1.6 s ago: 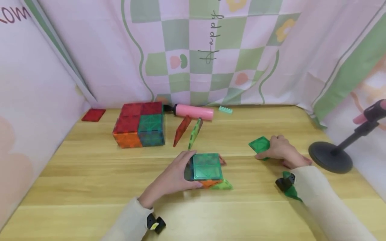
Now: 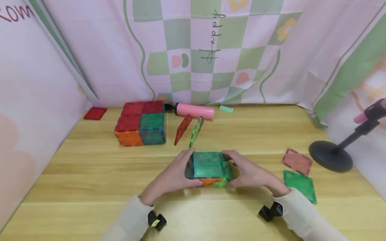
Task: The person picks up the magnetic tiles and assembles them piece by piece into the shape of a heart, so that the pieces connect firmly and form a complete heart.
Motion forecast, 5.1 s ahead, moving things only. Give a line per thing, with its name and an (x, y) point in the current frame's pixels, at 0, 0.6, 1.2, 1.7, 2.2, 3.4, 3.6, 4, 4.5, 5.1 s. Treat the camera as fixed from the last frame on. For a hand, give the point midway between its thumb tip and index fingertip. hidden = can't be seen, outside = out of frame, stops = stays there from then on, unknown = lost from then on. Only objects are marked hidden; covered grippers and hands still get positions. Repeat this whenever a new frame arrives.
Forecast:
green, orange and pink trapezoid tile block: (208, 169) (206, 171) (196, 174) (186, 175) (177, 175) (136, 145) (136, 144) (138, 144) (144, 144) (139, 144)
green square tile: (227, 167) (223, 168) (214, 169) (206, 170) (200, 171) (155, 144) stops
left hand: (207, 164) (204, 171) (194, 174) (188, 173) (168, 162) (122, 131) (124, 129) (124, 129) (127, 131) (160, 128)
right hand: (232, 169) (230, 167) (221, 165) (211, 167) (204, 168) (163, 141) (163, 139) (166, 141) (199, 148) (283, 145)

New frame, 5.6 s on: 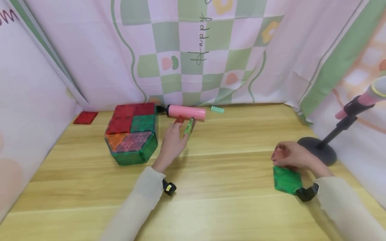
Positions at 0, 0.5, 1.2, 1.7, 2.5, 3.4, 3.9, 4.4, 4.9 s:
pink square tile: (281, 155) (276, 153) (233, 146) (216, 145) stops
red trapezoid tile panel: (179, 121) (179, 121) (179, 121) (179, 121) (176, 128) (186, 131) (184, 137) (194, 146) (207, 158)
lime and purple trapezoid tile panel: (189, 128) (190, 128) (200, 139) (198, 140) stops
left hand: (193, 129) (196, 133) (199, 138) (200, 137) (183, 121) (186, 130) (188, 137) (193, 144) (208, 155)
right hand: (282, 155) (279, 152) (238, 143) (222, 143) (221, 144) stops

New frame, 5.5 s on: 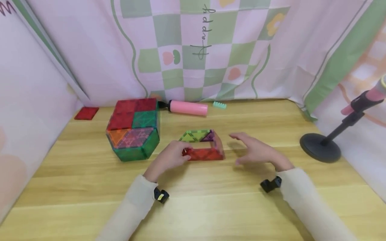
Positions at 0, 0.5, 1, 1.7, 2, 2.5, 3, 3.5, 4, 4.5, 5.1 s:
green square tile: (293, 180) (290, 179) (260, 166) (200, 137) stops
pink square tile: (218, 143) (218, 143) (218, 143) (218, 143) (218, 143) (217, 142) (218, 143) (217, 140) (216, 139) (216, 135) (217, 139)
red square tile: (86, 113) (86, 113) (86, 113) (86, 113) (86, 113) (86, 113) (86, 113) (86, 113) (91, 111) (89, 112) (91, 130)
left hand: (201, 155) (195, 159) (195, 159) (196, 158) (195, 158) (194, 159) (191, 157) (146, 138) (98, 113) (100, 114) (104, 137)
right hand: (241, 148) (292, 175) (264, 165) (206, 137) (204, 139) (220, 139) stops

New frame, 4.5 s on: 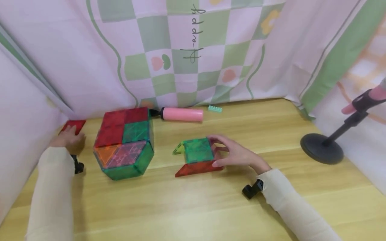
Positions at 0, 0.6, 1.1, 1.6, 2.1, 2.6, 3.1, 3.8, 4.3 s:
green square tile: (198, 150) (198, 150) (198, 150) (198, 150) (198, 150) (198, 150) (198, 150) (200, 152) (211, 152)
pink square tile: (217, 152) (217, 155) (218, 156) (219, 159) (219, 160) (219, 159) (221, 161) (223, 162) (233, 164)
red square tile: (74, 127) (76, 147) (80, 151) (78, 159) (82, 148) (144, 158) (176, 159) (180, 159) (190, 160)
red trapezoid tile panel: (198, 168) (198, 168) (198, 168) (198, 168) (198, 168) (198, 168) (198, 168) (200, 169) (208, 169)
left hand: (87, 128) (92, 153) (89, 145) (89, 160) (95, 144) (154, 153) (186, 155) (193, 155) (190, 149)

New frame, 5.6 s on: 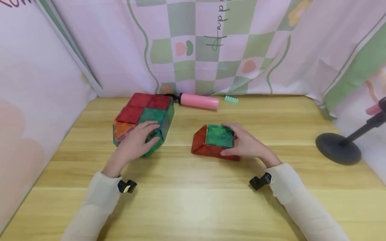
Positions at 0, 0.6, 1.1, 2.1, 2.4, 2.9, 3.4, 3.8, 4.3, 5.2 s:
red and green square tile box: (145, 111) (145, 112) (145, 112) (145, 112) (145, 112) (146, 111) (144, 113) (154, 123) (154, 125) (183, 141)
green, orange and pink trapezoid tile block: (127, 135) (135, 138) (135, 138) (135, 138) (135, 138) (140, 139) (141, 142) (163, 153) (162, 154) (221, 140)
green square tile: (162, 131) (162, 131) (162, 131) (162, 131) (157, 136) (150, 143) (155, 145) (183, 148) hidden hidden
green square tile: (220, 136) (215, 136) (217, 128) (211, 125) (198, 122) (186, 117) (188, 117) (196, 113) (196, 110) hidden
pink square tile: hidden hidden (230, 149) (200, 149) (186, 144) (172, 135) (175, 135) (192, 132) (194, 130) hidden
red trapezoid tile panel: (214, 152) (209, 152) (209, 144) (198, 126) (186, 122) (175, 115) (176, 115) (184, 114) (185, 114) (181, 109)
left hand: (169, 134) (183, 137) (211, 150) (195, 126) (183, 122) (139, 107) (131, 121) (145, 141) (137, 116) (165, 153)
right hand: (229, 138) (225, 138) (227, 132) (214, 130) (202, 126) (190, 121) (192, 122) (199, 118) (197, 145) (239, 132)

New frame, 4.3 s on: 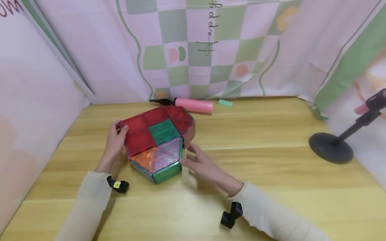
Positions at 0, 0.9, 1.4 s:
red and green square tile box: (148, 131) (178, 147) (193, 147)
green, orange and pink trapezoid tile block: (157, 161) (216, 144) (220, 128)
red trapezoid tile panel: (179, 118) (175, 115) (171, 121)
left hand: (131, 122) (160, 159) (181, 163)
right hand: (192, 150) (233, 135) (240, 130)

